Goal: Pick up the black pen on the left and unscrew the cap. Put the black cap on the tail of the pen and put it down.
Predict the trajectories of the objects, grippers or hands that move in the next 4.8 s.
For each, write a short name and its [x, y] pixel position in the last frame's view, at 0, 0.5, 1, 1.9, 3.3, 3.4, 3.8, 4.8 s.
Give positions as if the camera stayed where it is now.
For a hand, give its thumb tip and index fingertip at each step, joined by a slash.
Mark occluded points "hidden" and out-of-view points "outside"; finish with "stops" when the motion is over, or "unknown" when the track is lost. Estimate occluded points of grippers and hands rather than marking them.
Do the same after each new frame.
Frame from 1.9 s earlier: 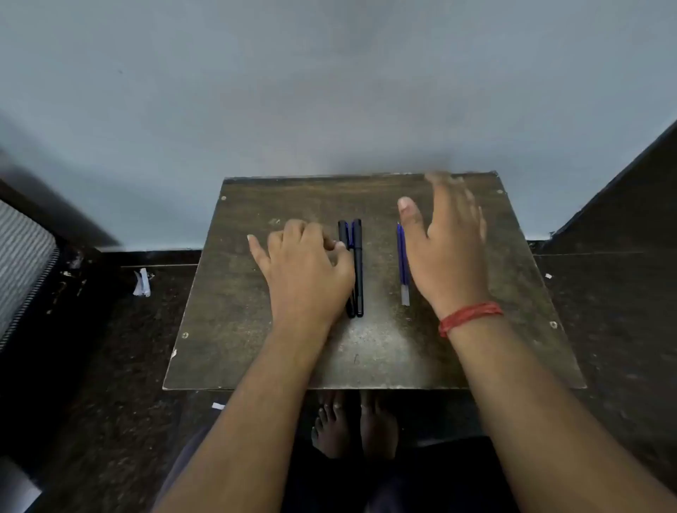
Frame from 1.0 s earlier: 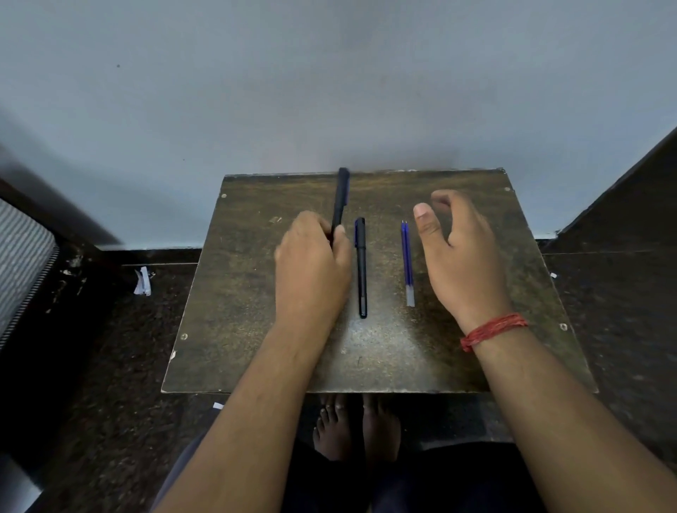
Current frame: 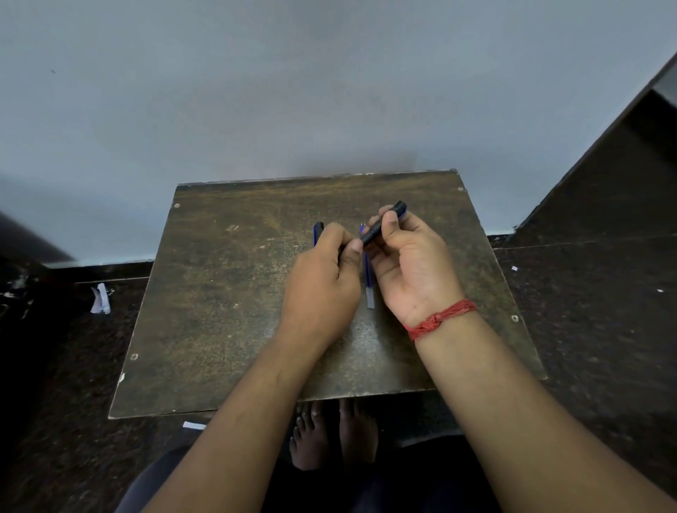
black pen: [352, 246] [334, 226] [324, 227] [357, 239] stops
black pen cap: [389, 218] [462, 199] [403, 230] hidden hidden hidden hidden hidden
black and blue pen grip section: hidden [353, 200] [338, 198] [381, 219] [379, 217] [378, 217] [381, 218] [383, 218]
left hand: [356, 241]/[354, 255] [328, 226]/[331, 243] [317, 229]/[322, 244] [352, 240]/[349, 256] stops
right hand: [380, 218]/[376, 217] [459, 194]/[452, 196] [393, 228]/[410, 231] [369, 215]/[370, 221] [376, 220]/[381, 204] [380, 226]/[383, 200] [375, 219]/[381, 214] [374, 216]/[381, 213]

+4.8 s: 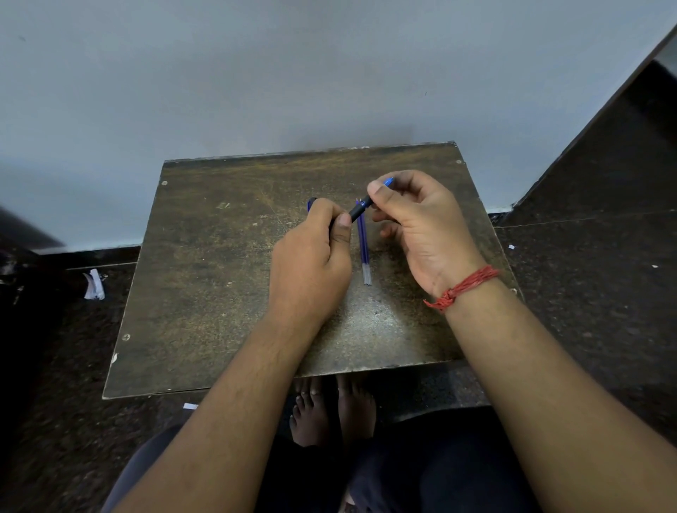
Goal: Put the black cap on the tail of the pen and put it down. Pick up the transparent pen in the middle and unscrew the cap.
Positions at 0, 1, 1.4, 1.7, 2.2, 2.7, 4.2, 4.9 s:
black pen: [351, 216] [353, 216] [353, 214] [353, 214] [353, 212] [350, 211] [351, 211] [337, 206]
black and blue pen grip section: [380, 189] [401, 175] [451, 178] [424, 203] [419, 209] stops
blue ink refill: hidden [375, 197] [379, 191] [378, 192] [378, 190] [376, 188] [431, 205] [427, 203]
left hand: [344, 214]/[343, 228] [344, 215]/[343, 227] [342, 214]/[343, 229] [341, 214]/[342, 229] [340, 215]/[342, 229] [339, 213]/[338, 225] [339, 214]/[340, 228] [327, 209]/[328, 222]
right hand: [370, 188]/[377, 185] [401, 177]/[412, 163] [454, 173]/[461, 165] [422, 205]/[420, 199] [426, 191]/[422, 187] [366, 200]/[366, 204] [436, 200]/[439, 204] [364, 224]/[371, 223]

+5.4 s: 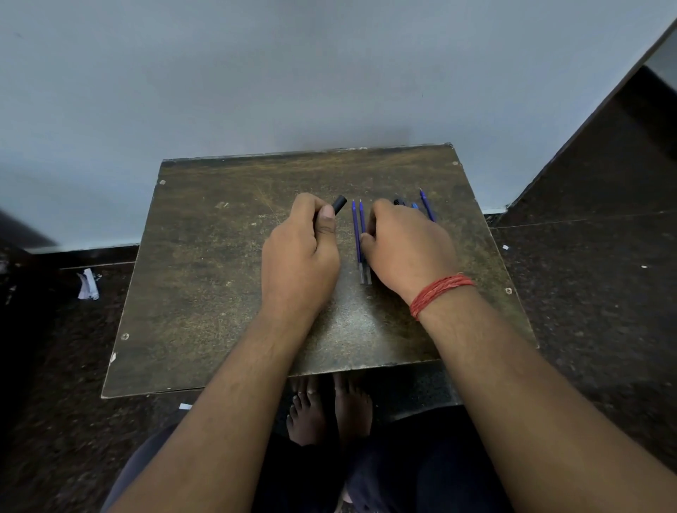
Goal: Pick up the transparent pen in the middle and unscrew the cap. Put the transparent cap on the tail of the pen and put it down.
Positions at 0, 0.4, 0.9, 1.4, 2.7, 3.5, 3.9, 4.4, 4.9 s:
black pen: [337, 205] [338, 207] [336, 205] [342, 208] [351, 213] [350, 211] [350, 211] [350, 212] [355, 216]
black and blue pen grip section: [415, 206] [415, 206] hidden hidden hidden [419, 210] [418, 193] [405, 182] [408, 172]
blue ink refill: [364, 239] [369, 223] [373, 227] [402, 190] [368, 198] [369, 195] [368, 193] [369, 195] [373, 200]
left hand: [325, 208]/[327, 222] [325, 209]/[329, 223] [324, 207]/[326, 221] [330, 210]/[331, 225] [340, 215]/[340, 227] [337, 213]/[337, 229] [337, 213]/[338, 228] [339, 214]/[338, 228] [344, 217]/[343, 230]
right hand: [366, 227]/[373, 221] [377, 230]/[383, 212] [372, 229]/[386, 242] [402, 188]/[405, 192] [362, 191]/[367, 204] [420, 206]/[429, 204] [421, 198]/[421, 207] [399, 183]/[413, 172] [402, 175]/[413, 163]

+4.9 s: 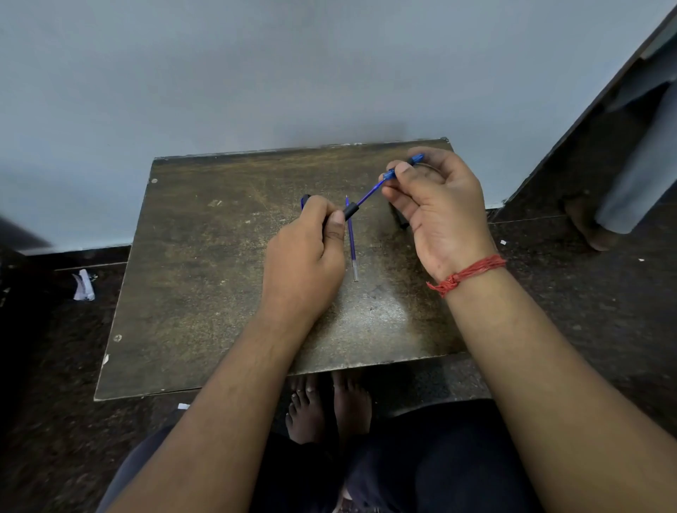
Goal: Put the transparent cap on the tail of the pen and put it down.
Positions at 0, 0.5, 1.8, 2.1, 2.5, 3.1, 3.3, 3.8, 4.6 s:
black and blue pen grip section: [403, 167] [369, 185] [368, 186] [372, 186] stops
right hand: [397, 170]/[408, 158] [362, 197]/[370, 175] [371, 193]/[366, 182] [364, 184]/[377, 190] [367, 192]/[364, 181] [368, 190]/[368, 174] [363, 181]/[371, 185] [365, 190]/[362, 181] [371, 185]/[366, 190]

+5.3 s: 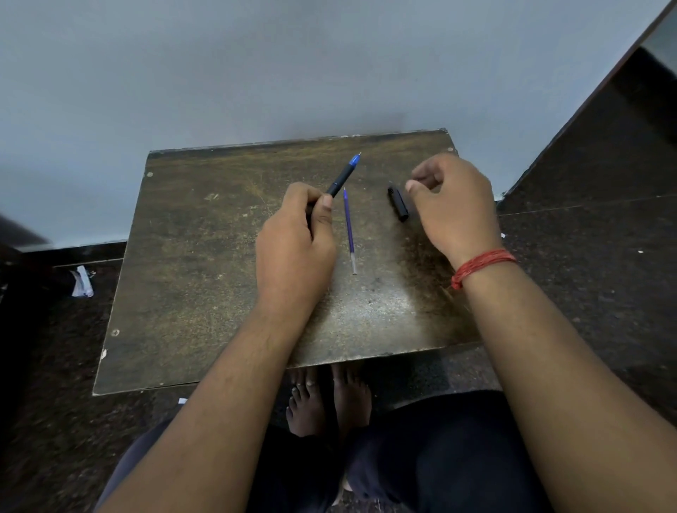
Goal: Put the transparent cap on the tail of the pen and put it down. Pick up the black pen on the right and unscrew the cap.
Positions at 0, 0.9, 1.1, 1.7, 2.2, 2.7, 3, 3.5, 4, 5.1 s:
black pen: [328, 196] [333, 198] [347, 202] [332, 204] [337, 198] [411, 206] [390, 221] [392, 240] stops
black pen: [301, 194] [301, 194] [301, 194] [301, 194] [301, 194] [301, 194] [301, 194] [301, 194] [305, 234] [351, 206]
black pen cap: [398, 203] [388, 172] [407, 161] [362, 177] [357, 170] [400, 172] [385, 185] [382, 193] stops
black pen cap: [301, 197] [301, 197] [301, 197] [301, 197] [301, 197] [301, 197] [301, 197] [301, 197] [301, 203] [413, 162]
black and blue pen grip section: [347, 171] [354, 174] [366, 180] hidden hidden hidden hidden hidden hidden hidden
left hand: [325, 198]/[324, 210] [329, 201]/[326, 213] [338, 206]/[337, 218] [331, 206]/[328, 216] [333, 203]/[327, 210] [288, 194]/[289, 201] [291, 201]/[291, 206] [299, 204]/[293, 211] [312, 227]/[296, 234] [342, 206]/[334, 222]
right hand: [411, 181]/[413, 177] [386, 178]/[397, 163] [402, 167]/[413, 148] [358, 184]/[365, 166] [341, 187]/[357, 161] [398, 178]/[406, 185] [380, 188]/[398, 178] [381, 181]/[396, 175] [384, 175]/[394, 167] [410, 154]/[405, 160]

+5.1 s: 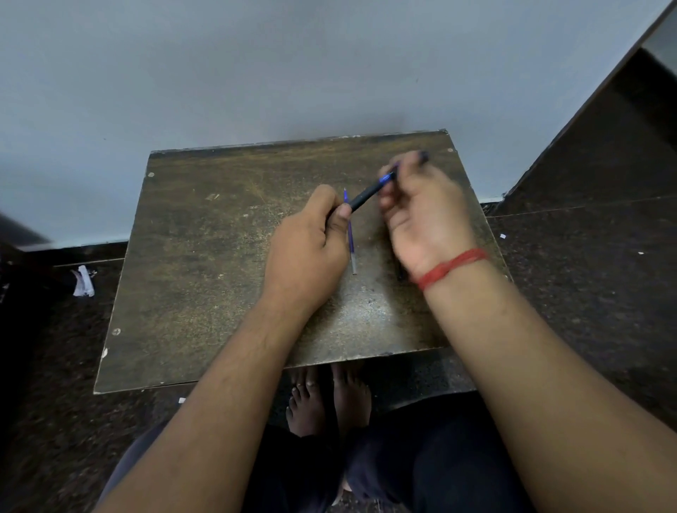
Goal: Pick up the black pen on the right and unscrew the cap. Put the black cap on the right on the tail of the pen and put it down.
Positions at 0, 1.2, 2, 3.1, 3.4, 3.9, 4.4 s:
black pen: [351, 206] [324, 199] [347, 206] stops
left hand: [342, 207]/[334, 223] [318, 200]/[322, 215] [340, 206]/[338, 221] [328, 194]/[342, 215] [339, 200]/[338, 223] stops
right hand: [410, 155]/[405, 161] [398, 190]/[406, 191] [362, 176]/[370, 191] [364, 169]/[355, 167] [359, 175]/[371, 179] [364, 170]/[374, 171] [369, 179]/[371, 167]

